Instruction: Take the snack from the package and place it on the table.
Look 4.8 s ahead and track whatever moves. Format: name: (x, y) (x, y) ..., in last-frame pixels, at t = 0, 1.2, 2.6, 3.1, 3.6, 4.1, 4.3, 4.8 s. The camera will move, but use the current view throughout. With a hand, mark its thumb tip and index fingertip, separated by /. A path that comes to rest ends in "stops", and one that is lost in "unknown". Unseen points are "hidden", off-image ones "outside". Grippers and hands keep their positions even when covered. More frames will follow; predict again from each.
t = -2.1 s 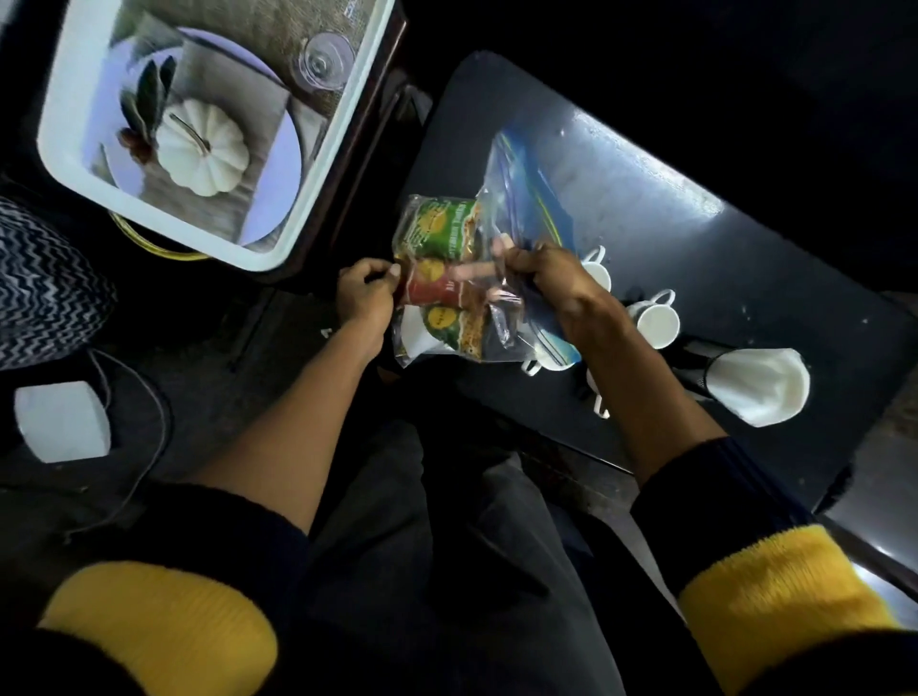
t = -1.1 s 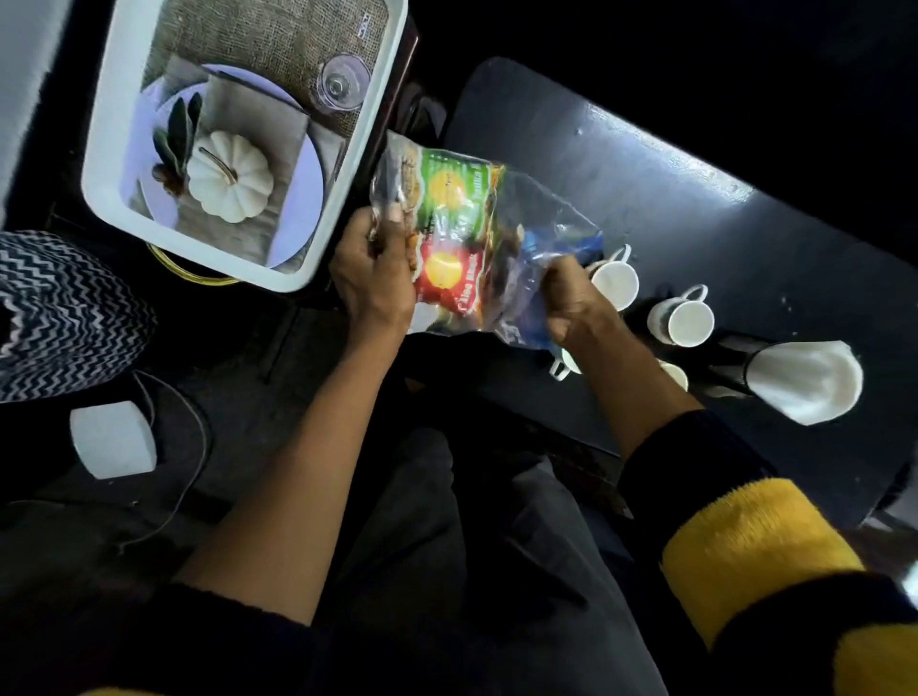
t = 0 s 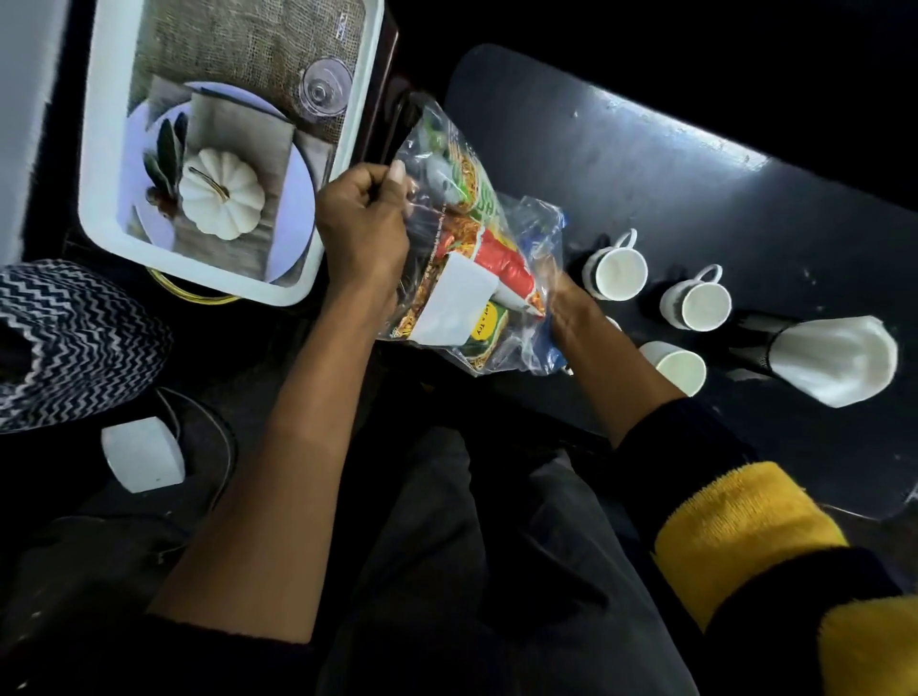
clear plastic zip bag: (473, 251) (438, 239) (445, 278) (433, 224) (485, 196) (523, 232) (593, 278) (909, 345)
light green snack packet: (456, 172) (512, 192) (514, 213) stops
red snack packet: (491, 261) (512, 251) hidden (544, 283) stops
dark green snack packet: (480, 330) (455, 216) hidden hidden hidden hidden hidden (537, 332)
left hand: (396, 167)/(415, 185) (360, 186)/(371, 200) (392, 282)/(412, 274) (338, 233)/(384, 223) (386, 187)/(448, 175) (566, 239)/(588, 240) (686, 322)/(705, 329) outside
right hand: (528, 251)/(508, 278) (556, 193)/(558, 189) (467, 196)/(469, 224) (474, 191)/(477, 155) (551, 199)/(582, 153) (588, 293)/(640, 236) (674, 358)/(798, 229) outside

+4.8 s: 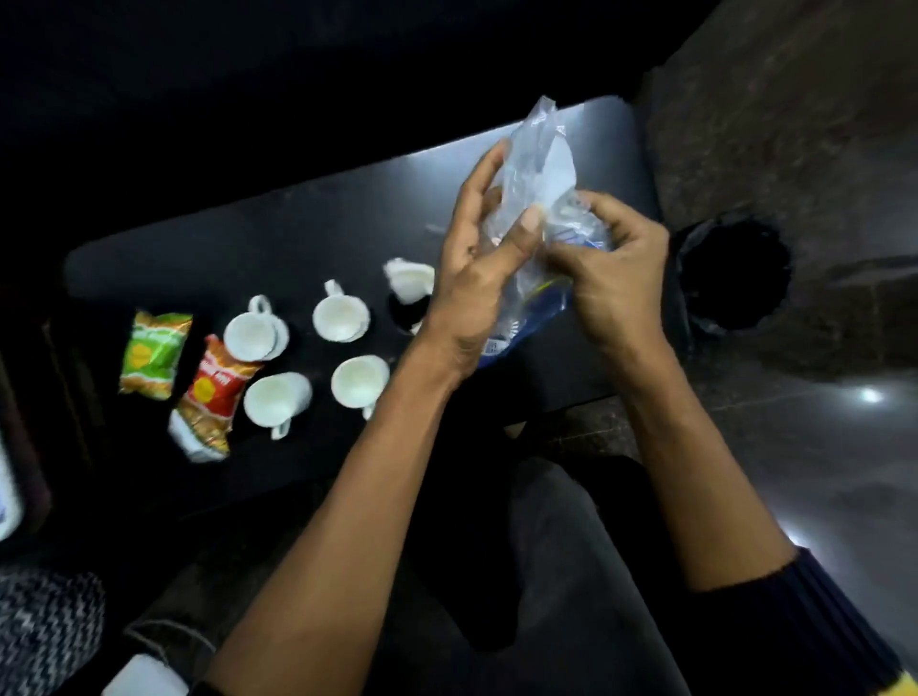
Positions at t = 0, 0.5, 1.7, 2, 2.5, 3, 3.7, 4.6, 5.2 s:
clear plastic zip bag: (536, 230) (664, 277) (715, 288) (728, 286) (730, 291) (730, 291) hidden hidden hidden
red snack packet: (215, 385) (215, 385) (215, 385) (215, 385) (215, 385) (215, 385) (210, 380) (220, 402) (209, 406)
dark green snack packet: (198, 435) (198, 435) (198, 435) (198, 435) (198, 435) (198, 435) (192, 435) (146, 469) (113, 483)
left hand: (538, 225)/(512, 171) (737, 227)/(735, 241) (717, 298)/(700, 273) (719, 297)/(724, 289) (723, 248)/(739, 237) (429, 227)/(447, 205) (156, 431)/(146, 405) (132, 472)/(149, 463) (80, 509)/(123, 460)
right hand: (543, 250)/(545, 205) (727, 297)/(785, 206) (690, 295)/(716, 285) (724, 301)/(713, 297) (750, 244)/(748, 222) (443, 220)/(425, 192) (177, 398)/(163, 369) (185, 416)/(172, 380) (166, 438)/(161, 388)

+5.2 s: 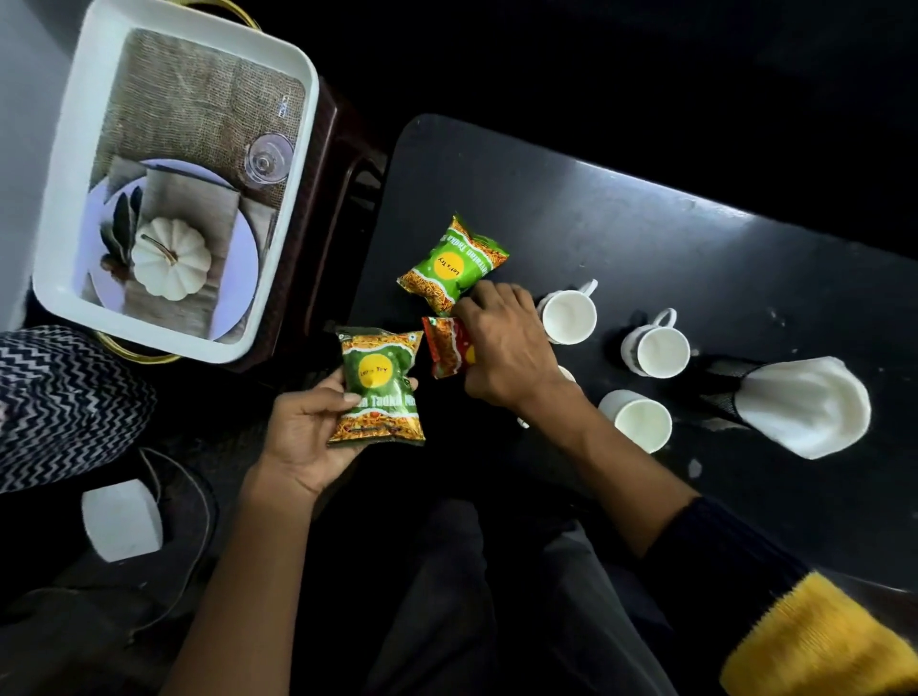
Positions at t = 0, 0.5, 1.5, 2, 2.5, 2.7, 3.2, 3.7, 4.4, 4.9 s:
light green snack packet: (452, 265) (452, 265) (452, 265) (452, 265) (452, 265) (452, 265) (452, 265) (463, 236) (749, 244) (724, 247)
red snack packet: (456, 346) (633, 258) (661, 232) stops
dark green snack packet: (379, 385) (503, 269) (586, 207) (589, 205) (589, 209) (590, 219) stops
left hand: (358, 400)/(385, 362) (496, 247)/(494, 239) (594, 202)/(566, 190) (586, 251)/(556, 199) (593, 240)/(581, 167) (587, 253)/(588, 179) (579, 245)/(567, 172) (469, 263)/(438, 229) (674, 274)/(651, 201) (581, 247)/(583, 198)
right hand: (447, 369)/(463, 314) (583, 261)/(646, 244) (634, 214)/(692, 216) (633, 241)/(698, 219) (638, 249)/(715, 207) (630, 252)/(704, 206) (633, 245)/(710, 208) (615, 254)/(657, 214) (762, 228)/(789, 218) (740, 235)/(778, 225)

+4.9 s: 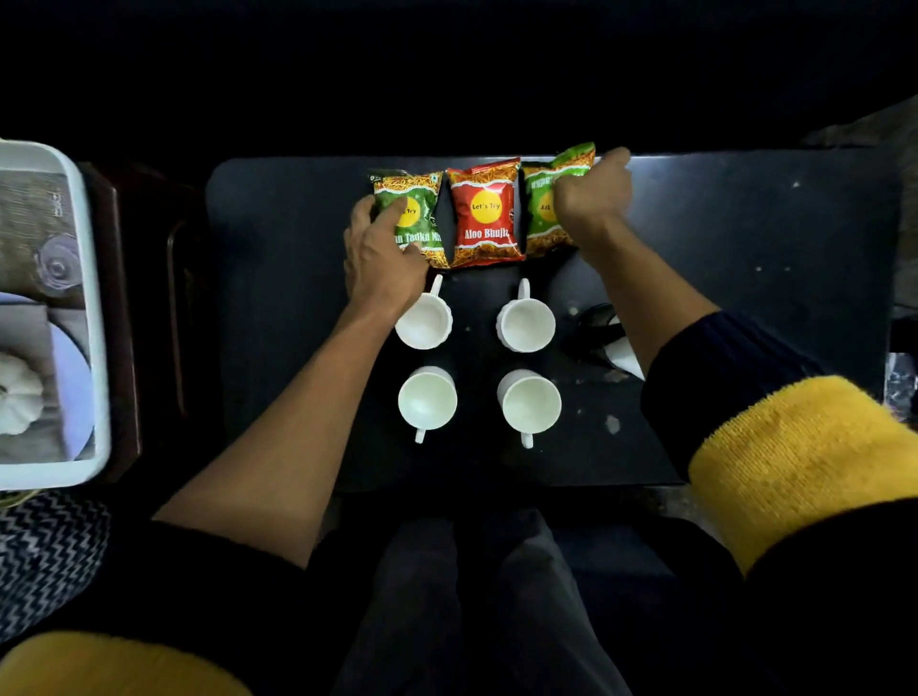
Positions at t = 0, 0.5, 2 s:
right hand: (562, 186)/(600, 163) (536, 231)/(566, 217) (509, 224)/(554, 161)

